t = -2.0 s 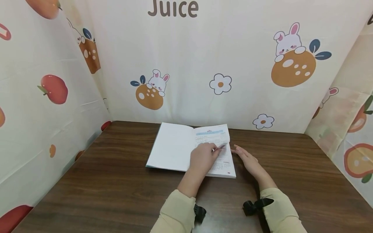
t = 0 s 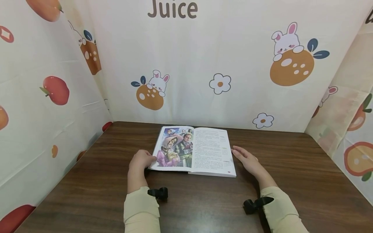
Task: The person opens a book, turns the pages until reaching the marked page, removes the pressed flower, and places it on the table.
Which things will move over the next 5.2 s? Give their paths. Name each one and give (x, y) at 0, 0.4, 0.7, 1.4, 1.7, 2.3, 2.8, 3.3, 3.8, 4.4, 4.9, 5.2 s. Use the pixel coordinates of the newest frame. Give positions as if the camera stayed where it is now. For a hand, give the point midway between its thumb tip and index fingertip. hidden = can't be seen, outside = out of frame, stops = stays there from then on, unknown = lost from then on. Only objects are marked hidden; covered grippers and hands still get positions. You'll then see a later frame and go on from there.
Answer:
right hand: (235, 149) (234, 150) (235, 150) (234, 150) (233, 152) (231, 158) (231, 165) (231, 164) (230, 162) (229, 161) (230, 157) (235, 149)

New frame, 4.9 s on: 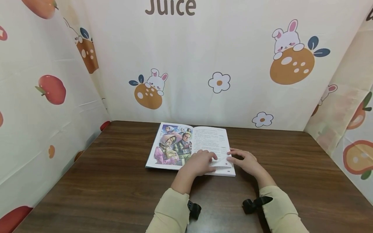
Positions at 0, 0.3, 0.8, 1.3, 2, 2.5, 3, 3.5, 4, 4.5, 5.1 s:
left hand: (217, 166) (217, 164) (217, 155) (199, 142) (169, 136) (157, 147) (152, 162) (152, 164) (152, 163) (154, 158) (158, 154)
right hand: (229, 156) (234, 148) stops

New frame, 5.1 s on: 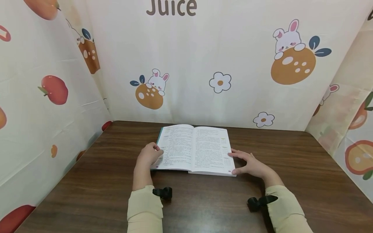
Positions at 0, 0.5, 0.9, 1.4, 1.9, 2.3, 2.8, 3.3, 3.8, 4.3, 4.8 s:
left hand: (159, 153) (167, 150) (191, 152) (215, 164) (217, 164) (215, 155) (195, 138) (169, 137) (162, 143) (157, 152) (155, 160)
right hand: (231, 164) (230, 163) (230, 160) (230, 156) (232, 152) (235, 150) (233, 157) stops

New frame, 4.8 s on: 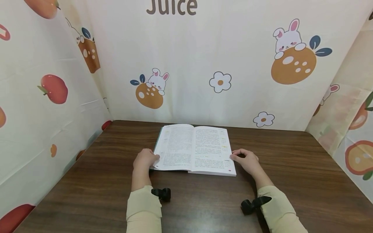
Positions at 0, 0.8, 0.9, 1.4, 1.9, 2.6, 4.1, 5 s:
left hand: (155, 160) (159, 155) (167, 151) (190, 157) (190, 158) (192, 156) (214, 161) (219, 155)
right hand: (233, 157) (233, 157) (233, 157) (233, 157) (231, 164) (231, 164) (229, 156) (235, 148)

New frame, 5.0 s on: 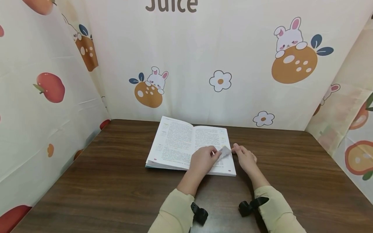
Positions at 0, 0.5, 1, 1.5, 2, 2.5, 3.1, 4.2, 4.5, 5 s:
left hand: (219, 155) (224, 171) (219, 171) (219, 171) (219, 166) (215, 154) (187, 134) (154, 157) stops
right hand: (236, 148) (234, 150) (228, 163) (227, 161) (227, 157) (236, 146) (231, 151) (231, 152) (231, 154) (231, 156)

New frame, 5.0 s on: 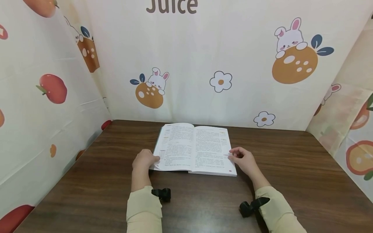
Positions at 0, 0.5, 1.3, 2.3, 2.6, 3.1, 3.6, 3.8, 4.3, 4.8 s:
left hand: (155, 160) (195, 150) (198, 158) (197, 148) (197, 147) (209, 151) (219, 161) (220, 161) (221, 158) (215, 149)
right hand: (231, 156) (231, 156) (231, 163) (230, 165) (230, 164) (230, 159) (230, 155) (230, 155) (235, 149) (237, 146)

